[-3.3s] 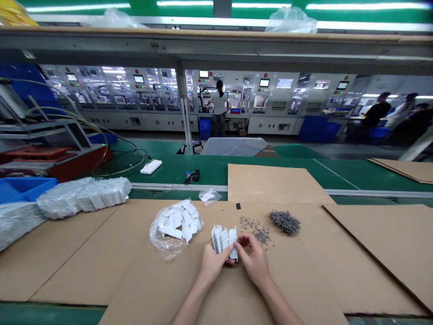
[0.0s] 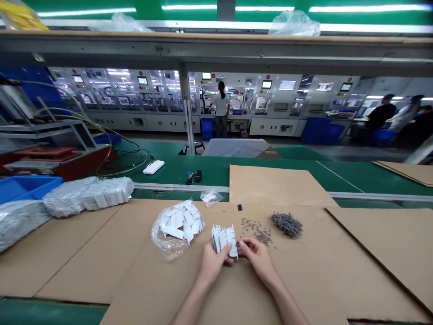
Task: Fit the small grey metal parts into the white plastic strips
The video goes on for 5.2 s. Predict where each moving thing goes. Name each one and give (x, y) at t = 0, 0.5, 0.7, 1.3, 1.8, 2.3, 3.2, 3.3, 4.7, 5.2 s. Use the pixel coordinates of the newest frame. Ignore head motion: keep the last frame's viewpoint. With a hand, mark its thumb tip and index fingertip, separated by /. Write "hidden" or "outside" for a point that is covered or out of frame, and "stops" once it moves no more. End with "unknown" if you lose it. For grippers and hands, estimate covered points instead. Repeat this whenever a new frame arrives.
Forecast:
bunch of white plastic strips: (225, 240) (227, 243) (219, 240) (216, 239) (221, 241) (221, 240) (223, 241) (223, 242) (212, 237) (212, 236)
left hand: (232, 244)/(228, 241) (233, 247)/(231, 244) (227, 242)/(223, 242) (225, 239)/(222, 236) (230, 242)/(227, 240) (228, 241)/(226, 239) (229, 242)/(226, 242) (229, 243)/(227, 242) (221, 236)/(218, 234) (219, 236)/(215, 233)
right hand: (241, 243)/(238, 244) (241, 249)/(241, 252) (244, 241)/(243, 242) (241, 238)/(241, 241) (236, 240)/(235, 244) (237, 239)/(234, 245) (234, 243)/(234, 247) (235, 244)/(235, 249) (253, 232)/(253, 231) (250, 236)/(250, 234)

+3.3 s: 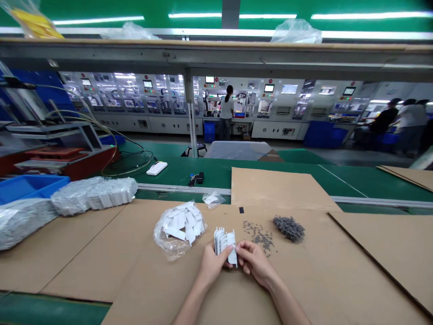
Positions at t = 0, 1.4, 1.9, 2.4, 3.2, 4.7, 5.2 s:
bunch of white plastic strips: (225, 244) (214, 239) (214, 238) (215, 239) (222, 241) (228, 244) (218, 239)
left hand: (231, 246)/(229, 244) (224, 238)/(220, 236) (221, 238)/(218, 234) (223, 239)/(220, 236) (231, 243)/(229, 242) (236, 247)/(235, 244) (223, 244)/(221, 242)
right hand: (237, 247)/(237, 251) (255, 235)/(255, 234) (252, 239)/(252, 237) (250, 239)/(249, 242) (239, 244)/(238, 244) (239, 251)/(241, 244) (244, 245)/(242, 244)

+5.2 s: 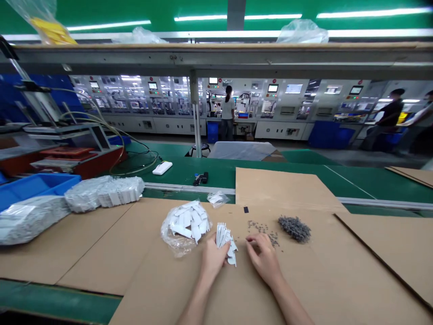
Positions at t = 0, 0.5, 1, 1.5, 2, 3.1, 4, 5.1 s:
bunch of white plastic strips: (224, 238) (221, 232) (236, 235) (232, 234) (234, 235) (234, 236) (227, 230) (236, 236)
left hand: (228, 243)/(227, 241) (229, 235)/(226, 236) (246, 239)/(243, 238) (239, 232)/(240, 237) (240, 234)/(238, 235) (241, 234)/(239, 237) (235, 234)/(234, 234) (238, 234)/(242, 237)
right hand: (250, 244)/(248, 243) (243, 238)/(240, 240) (250, 235)/(247, 239) (250, 236)/(249, 235) (246, 240)/(245, 240) (245, 241)/(245, 245) (248, 249)/(248, 253) (250, 242)/(248, 243)

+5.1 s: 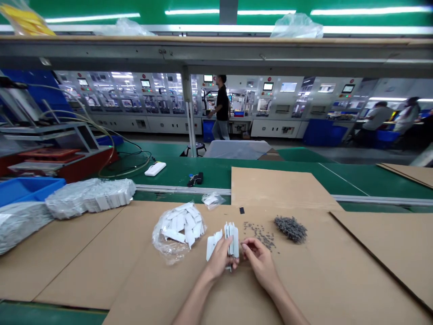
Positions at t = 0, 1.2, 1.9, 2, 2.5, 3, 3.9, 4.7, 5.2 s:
bunch of white plastic strips: (231, 239) (234, 241) (234, 243) (234, 242) (232, 240) (236, 243) (218, 228) (228, 237) (225, 235)
left hand: (233, 237)/(238, 240) (237, 240)/(235, 236) (238, 241)/(238, 238) (238, 242)/(237, 238) (236, 240)/(236, 238) (238, 242)/(239, 241) (222, 231)/(223, 235) (235, 239)/(234, 247) (234, 238)/(232, 244)
right hand: (245, 245)/(243, 246) (246, 244)/(244, 245) (245, 245)/(246, 243) (245, 246)/(246, 244) (242, 247)/(240, 250) (244, 249)/(246, 252) (248, 235)/(246, 235) (242, 238)/(240, 239) (241, 241)/(238, 238)

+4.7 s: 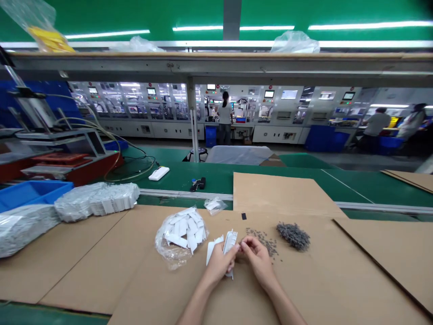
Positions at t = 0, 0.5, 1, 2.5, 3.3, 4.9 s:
bunch of white plastic strips: (230, 242) (227, 241) (217, 234) (230, 243) (234, 244) (234, 247)
left hand: (237, 244)/(236, 252) (236, 244)/(234, 249) (225, 235)/(222, 241) (237, 246)/(236, 254) (238, 245)/(239, 243) (236, 245)/(236, 249)
right hand: (244, 244)/(242, 245) (243, 247)/(240, 243) (235, 261)/(232, 258) (242, 248)/(243, 245) (244, 246)/(243, 246) (242, 253)/(243, 256)

